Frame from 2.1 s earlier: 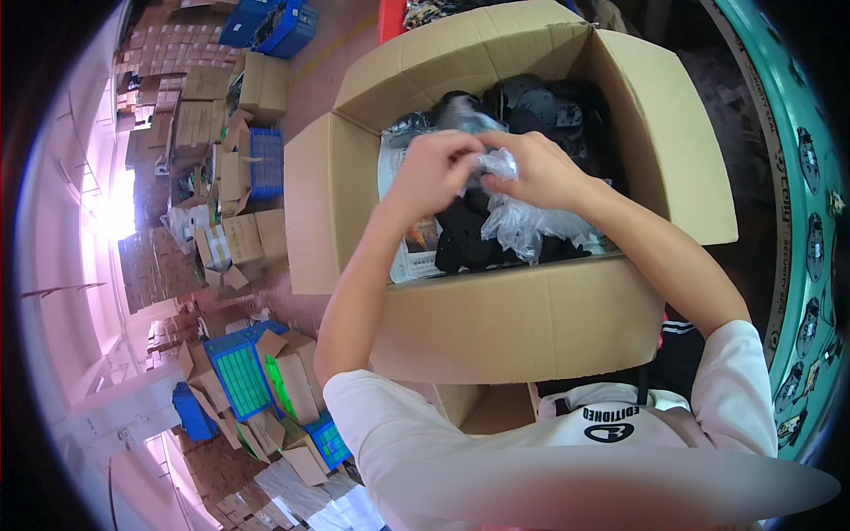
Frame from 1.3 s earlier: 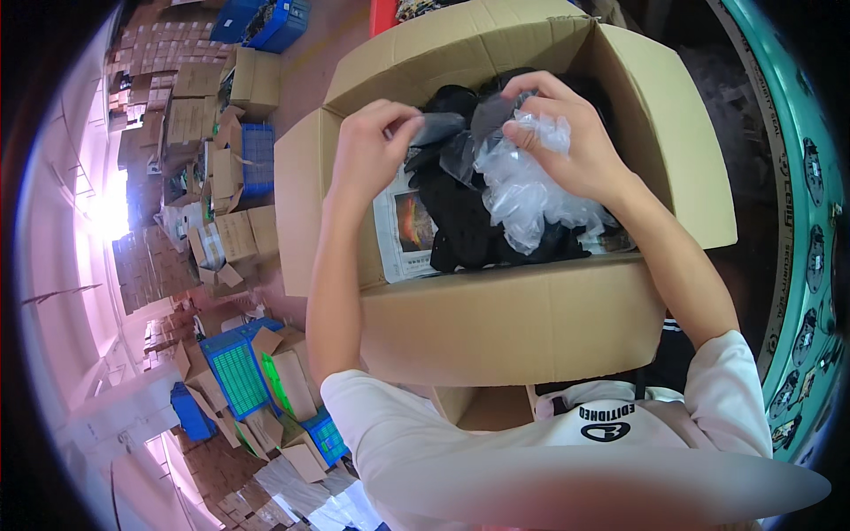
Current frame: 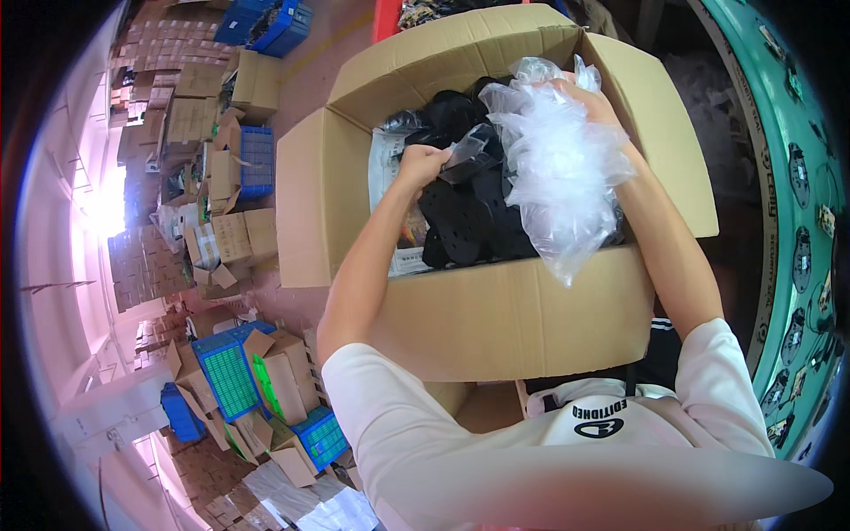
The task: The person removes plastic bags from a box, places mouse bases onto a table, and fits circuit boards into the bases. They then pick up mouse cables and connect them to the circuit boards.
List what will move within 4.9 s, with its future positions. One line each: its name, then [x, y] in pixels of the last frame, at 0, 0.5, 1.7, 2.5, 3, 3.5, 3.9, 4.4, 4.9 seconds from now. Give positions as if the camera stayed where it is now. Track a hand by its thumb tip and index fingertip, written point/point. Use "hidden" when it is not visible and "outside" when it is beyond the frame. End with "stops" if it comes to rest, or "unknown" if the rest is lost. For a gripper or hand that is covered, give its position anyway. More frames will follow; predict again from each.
bunch of clear plastic bags: [558, 166] [552, 193] [746, 210] [613, 55] [718, 260] [675, 305] [660, 176] hidden hidden
small clear plastic bag: [467, 150] [480, 133] hidden hidden hidden hidden hidden hidden hidden
small clear plastic bag: [400, 123] hidden [458, 180] hidden hidden hidden hidden hidden hidden
left hand: [450, 148]/[444, 164] [470, 135]/[461, 133] [429, 165]/[423, 171] [594, 24]/[617, 30] [724, 226]/[722, 212] [738, 361]/[744, 334] [738, 233]/[734, 209] [701, 213]/[703, 198] [746, 253]/[745, 245]
right hand: [546, 82]/[530, 85] [503, 150]/[482, 109] [708, 131]/[702, 115] [614, 60]/[632, 35] [752, 277]/[752, 240] [679, 288]/[673, 274] [703, 269]/[709, 248] [732, 327]/[736, 324] [692, 329]/[692, 326]

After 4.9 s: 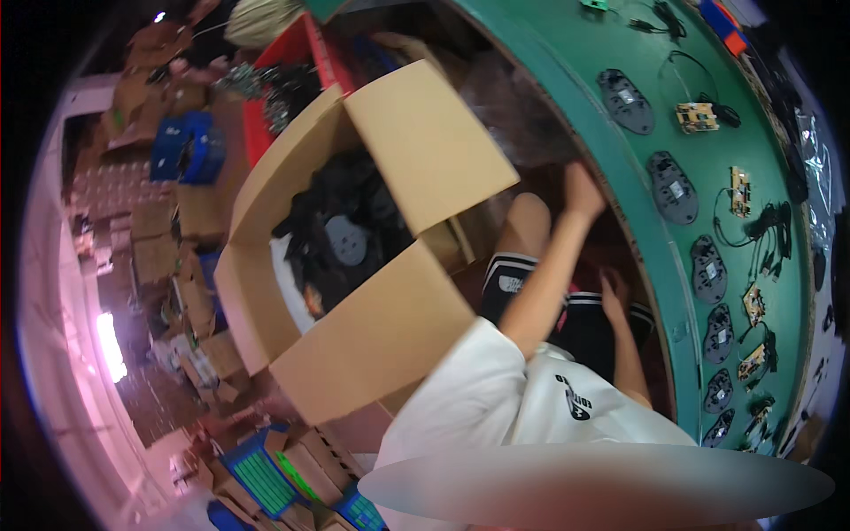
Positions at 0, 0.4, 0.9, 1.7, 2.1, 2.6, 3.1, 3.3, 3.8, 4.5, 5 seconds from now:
black plastic mouse base: [345, 240] [345, 240] [309, 228] hidden hidden hidden [239, 212] [200, 186] [760, 77] [779, 145] [802, 196]
left hand: [610, 167]/[609, 160] [606, 393]/[642, 333] [326, 228]/[291, 205] [327, 194]/[303, 162] [304, 169]/[286, 128] [330, 116]/[324, 68] [238, 203]/[216, 174] [201, 194]/[184, 168] unknown
right hand: [599, 271]/[602, 266] [588, 251]/[590, 243] [612, 340]/[614, 334] [606, 334]/[607, 328] [620, 353]/[618, 347] [613, 372]/[612, 368] [615, 361]/[619, 354] [610, 350]/[614, 344] [620, 351]/[629, 347] [748, 356]/[740, 361] [802, 260]/[803, 256]

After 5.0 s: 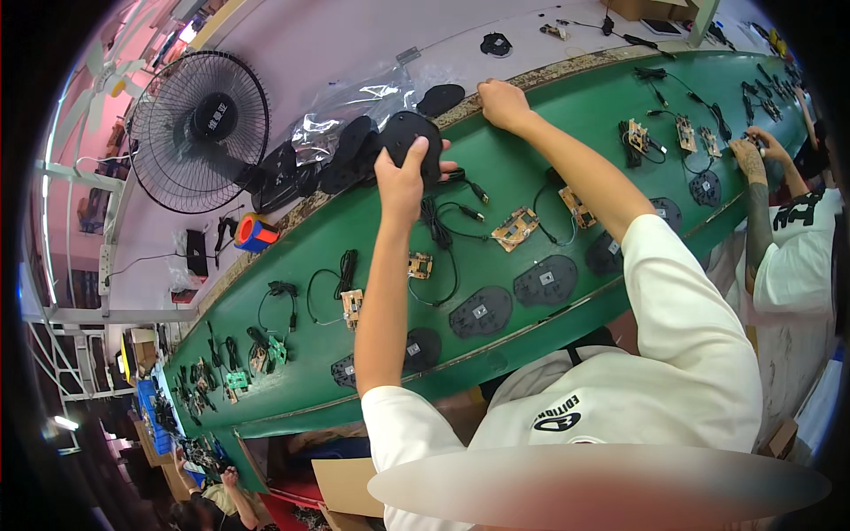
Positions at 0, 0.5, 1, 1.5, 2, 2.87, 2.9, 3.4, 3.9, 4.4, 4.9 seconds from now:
black plastic mouse base: [412, 143] [532, 231] [588, 322] [591, 333] [560, 331] [430, 331] [390, 331] [302, 378] stops
left hand: [420, 138]/[426, 138] [538, 242]/[531, 221] [580, 329]/[577, 312] [582, 326]/[582, 316] [553, 333]/[544, 304] [429, 341]/[406, 320] [396, 336]/[371, 319] [306, 387]/[292, 373] [313, 378]/[298, 360] [299, 364]/[295, 363] [289, 373]/[284, 370]
right hand: [486, 101]/[483, 97] [551, 237]/[548, 226] [581, 325]/[587, 316] [588, 321]/[608, 303] [554, 325]/[569, 301] [516, 337]/[515, 290] [520, 339]/[519, 290] [558, 307]/[552, 275] [576, 301]/[570, 273] [567, 303]/[558, 283] [566, 304]/[556, 286]

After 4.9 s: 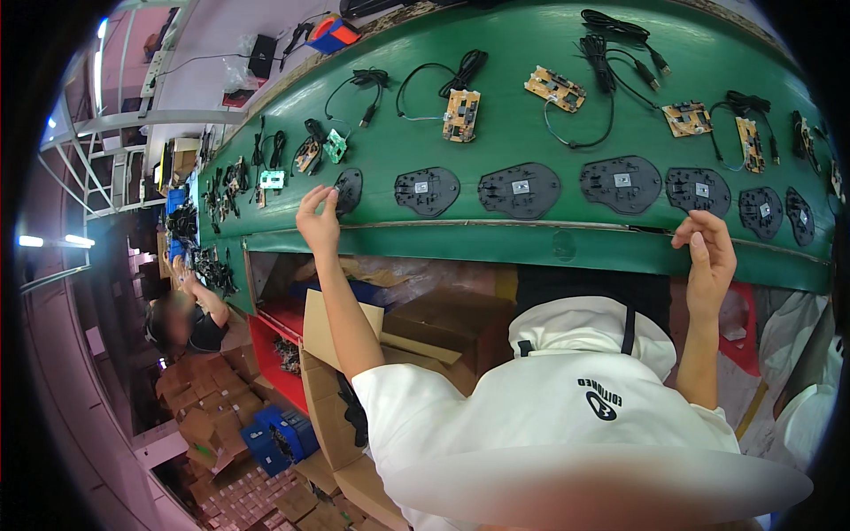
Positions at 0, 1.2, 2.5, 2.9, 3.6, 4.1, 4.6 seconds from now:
black plastic mouse base: hidden hidden outside [540, 63] [606, 179] [602, 179] [596, 185]
left hand: [332, 191]/[328, 186] [364, 193]/[345, 192] outside [505, 65]/[509, 40] [591, 167]/[598, 144] [588, 180]/[585, 146] [584, 196]/[578, 136]
right hand: [693, 234]/[689, 209] [676, 236]/[671, 217] [679, 198]/[683, 194] outside [613, 181]/[619, 173] [609, 186]/[607, 166] [588, 170]/[589, 142]

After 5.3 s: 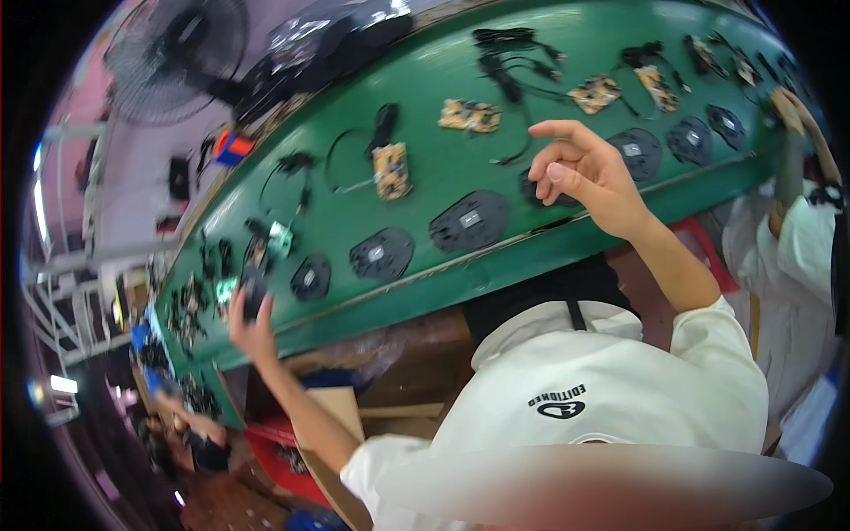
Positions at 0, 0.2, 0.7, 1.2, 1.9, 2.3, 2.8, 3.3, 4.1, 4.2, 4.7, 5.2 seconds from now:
black plastic mouse base: [251, 295] [267, 315] [263, 308] [277, 295] [270, 308] [271, 305] stops
tan circuit board with USB cable: [595, 93] [595, 93] [595, 93] [612, 93] [603, 94] [607, 93] [568, 119] outside hidden hidden hidden hidden
tan circuit board with USB cable: [470, 115] [470, 115] [470, 115] [470, 115] [470, 115] [470, 115] [480, 112] [488, 110] [424, 77] [426, 74] [445, 52] [445, 52]
left hand: [266, 297]/[244, 287] [276, 321]/[259, 313] [275, 314]/[257, 299] [267, 300]/[263, 295] [267, 305]/[264, 301] [303, 258]/[292, 244] [529, 95]/[525, 48] [496, 121]/[482, 83] [431, 80]/[409, 59] [436, 71]/[412, 45] outside [431, 1]/outside
right hand: [551, 168]/[529, 130] [609, 140]/[592, 122] [599, 105]/[593, 61] [613, 106]/[601, 75] [596, 100]/[591, 68] [610, 110]/[587, 67] [564, 136]/[554, 111] outside unknown

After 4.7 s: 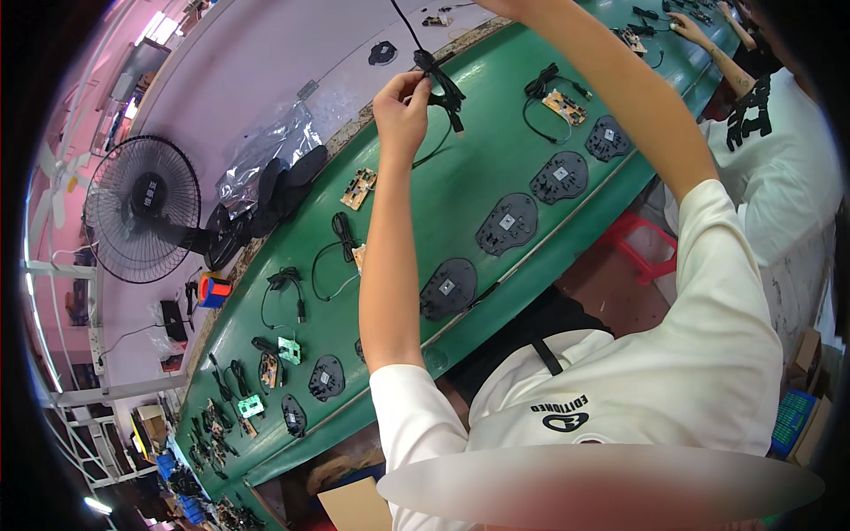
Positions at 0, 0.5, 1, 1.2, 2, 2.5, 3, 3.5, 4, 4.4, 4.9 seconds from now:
tan circuit board with USB cable: hidden hidden [498, 162] [518, 199] [516, 204] [517, 176] [552, 193] [496, 181] [508, 192] [521, 191] [527, 186]
left hand: [428, 80]/[422, 72] [348, 124]/[323, 122] [437, 195]/[448, 192] [467, 230]/[469, 217] [450, 231]/[453, 225] [468, 229]/[467, 221] [451, 210]/[454, 208] [489, 232]/[489, 224] [495, 237]/[499, 226] [494, 236]/[504, 228] [486, 236]/[503, 224]
right hand: outside outside [507, 169]/[492, 163] [517, 214]/[507, 196] [524, 224]/[499, 186] [521, 194]/[505, 153] [536, 195]/[526, 178] [492, 185]/[489, 167] [515, 195]/[504, 182] [525, 196]/[521, 181] [528, 191]/[526, 177]

